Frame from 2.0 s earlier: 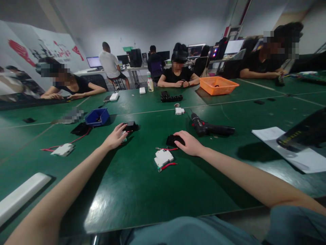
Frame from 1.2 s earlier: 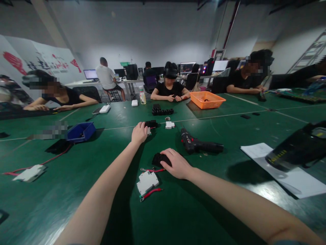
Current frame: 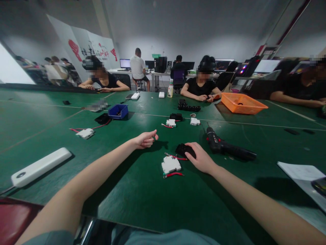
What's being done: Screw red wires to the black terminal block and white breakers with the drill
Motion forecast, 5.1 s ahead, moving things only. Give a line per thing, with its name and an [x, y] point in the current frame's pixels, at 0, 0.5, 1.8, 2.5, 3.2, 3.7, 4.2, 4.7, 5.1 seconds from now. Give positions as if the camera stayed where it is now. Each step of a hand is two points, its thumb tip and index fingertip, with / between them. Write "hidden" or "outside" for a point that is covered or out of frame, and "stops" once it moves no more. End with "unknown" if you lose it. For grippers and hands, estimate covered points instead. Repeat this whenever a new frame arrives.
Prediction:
white breaker with orange switch: [171, 165] [171, 165] [171, 165] [171, 165] [171, 165] [172, 166] [173, 167] [173, 157] [174, 154]
left hand: [156, 130]/[156, 138] [155, 129]/[151, 140] [155, 129]/[150, 139] [158, 132]/[152, 141] [165, 154]/[166, 152] [172, 167]/[174, 154] [173, 177]/[179, 158] [173, 165]/[178, 148] [170, 158]/[177, 146]
right hand: [187, 153]/[185, 146] [187, 153]/[185, 146] [187, 153]/[185, 146] [186, 153]/[185, 146] [187, 153]/[185, 146] [186, 160]/[179, 150] [184, 163]/[180, 156] [186, 161]/[185, 159] [188, 159]/[184, 158]

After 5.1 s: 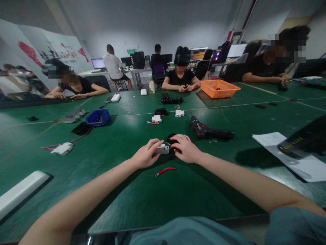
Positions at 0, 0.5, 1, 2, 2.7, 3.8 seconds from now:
short red wire with ring lug: [166, 169] [166, 169] [165, 169] [163, 166] [162, 161] [143, 157]
left hand: [159, 154]/[163, 141] [161, 153]/[160, 147] unknown
right hand: [176, 151]/[172, 150] [175, 150]/[172, 148] [175, 170]/[177, 168] [172, 162]/[171, 161] [171, 161]/[172, 160] [173, 152]/[172, 149]

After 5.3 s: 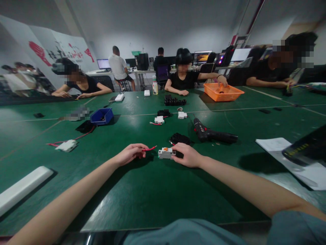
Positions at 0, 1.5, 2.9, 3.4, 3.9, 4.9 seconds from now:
white breaker with orange switch: [167, 153] [167, 153] [161, 166] [153, 148] [150, 141] [151, 144]
short red wire with ring lug: [147, 150] [150, 156] [147, 166] [140, 152] [140, 146] hidden
black and red cordless drill: [208, 134] [208, 134] [208, 134] [204, 134] [201, 133] [189, 162]
left hand: [144, 150]/[148, 150] [149, 156]/[151, 155] [153, 168]/[155, 165] [143, 152]/[146, 150] [141, 147]/[141, 145] [143, 150]/[143, 148]
right hand: [173, 158]/[170, 153] [172, 156]/[169, 152] [170, 171]/[164, 165] [205, 143]/[202, 126] [201, 138]/[202, 125] [187, 162]/[180, 174]

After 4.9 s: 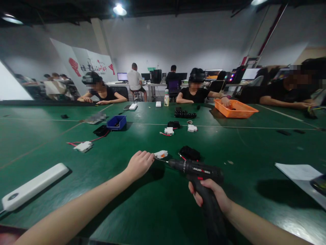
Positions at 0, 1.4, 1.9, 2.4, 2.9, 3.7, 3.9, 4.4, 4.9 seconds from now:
white breaker with orange switch: [161, 154] [162, 156] [161, 155] [161, 155] [165, 162] [168, 169] stops
short red wire with ring lug: [182, 157] [182, 157] [182, 157] [182, 157] [182, 157] [182, 157] [182, 157] [192, 163] [205, 174]
black and red cordless drill: [201, 179] [203, 180] [203, 179] [204, 178] [234, 161] [231, 166] stops
left hand: [154, 160]/[153, 158] [155, 161]/[154, 159] [154, 161]/[154, 159] [155, 161]/[154, 159] [158, 166]/[157, 164] [159, 171]/[161, 169] stops
right hand: [199, 179]/[191, 191] [199, 180]/[192, 192] [199, 180]/[191, 192] [202, 180]/[192, 188] [222, 163]/[220, 143] [211, 171]/[201, 161] [197, 171]/[194, 166] [199, 166]/[199, 166] [206, 171]/[203, 170]

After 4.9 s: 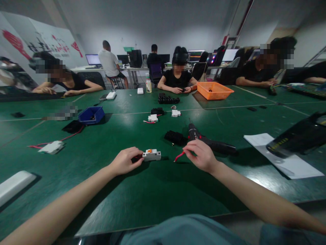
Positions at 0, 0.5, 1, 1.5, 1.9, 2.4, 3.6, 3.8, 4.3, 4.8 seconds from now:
white breaker with orange switch: [152, 155] [152, 155] [152, 155] [155, 157] [157, 159] [156, 159] [156, 159] [154, 157] [147, 151] [145, 150]
short red wire with ring lug: [139, 157] [139, 157] [139, 157] [142, 161] [144, 161] [143, 161] [143, 160] [141, 158] [135, 152] [133, 152]
short red wire with ring lug: [181, 154] [174, 157] [173, 165] [173, 157] [174, 156] [174, 158] [176, 156] [175, 157] [165, 149] [159, 150]
black and red cordless drill: [206, 142] [206, 142] [206, 142] [206, 142] [206, 142] [206, 142] [204, 142] [203, 142] [198, 141] [205, 138]
left hand: [142, 159]/[144, 156] [142, 159]/[144, 156] [142, 159]/[144, 156] [146, 162]/[147, 160] [147, 163]/[149, 161] [146, 163]/[149, 161] [147, 162]/[149, 158] [146, 159]/[147, 156] [138, 153]/[140, 150] [137, 154]/[138, 151]
right hand: [186, 152]/[183, 151] [174, 176]/[171, 170] [178, 163]/[176, 162] [180, 156]/[178, 156] [179, 157]/[176, 157] [178, 159]/[176, 160] [206, 145]/[202, 136] [206, 150]/[201, 137] [199, 149]/[202, 143] [201, 141]/[200, 138]

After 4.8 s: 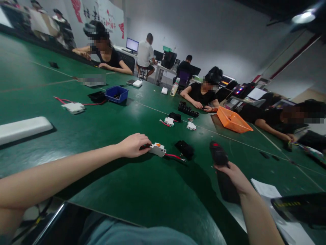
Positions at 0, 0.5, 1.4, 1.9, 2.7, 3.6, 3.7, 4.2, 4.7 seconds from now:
white breaker with orange switch: [157, 149] [157, 150] [158, 149] [158, 149] [159, 149] [165, 153] [161, 153] [155, 150] [152, 148]
short red wire with ring lug: [146, 146] [146, 147] [147, 147] [147, 146] [146, 147] [142, 145] [141, 144] [135, 142] [131, 141]
short red wire with ring lug: [175, 157] [174, 157] [171, 154] [170, 155] [176, 156] [179, 158] [176, 158] [168, 156] [166, 153]
black and red cordless drill: [222, 165] [231, 178] [220, 179] [223, 181] [212, 165] [222, 166] stops
left hand: [149, 150]/[151, 147] [149, 149]/[151, 147] [150, 150]/[151, 147] [150, 150]/[151, 146] [150, 150]/[153, 146] [157, 161]/[172, 156] [157, 160]/[170, 155] [156, 156]/[160, 154] [154, 154]/[158, 153]
right hand: [215, 165]/[213, 162] [245, 188]/[212, 183] [229, 191]/[205, 186] [233, 193]/[206, 185] [209, 171]/[214, 168] [195, 167]/[191, 154] [190, 168]/[187, 155] [189, 167]/[187, 157] [192, 166]/[191, 165]

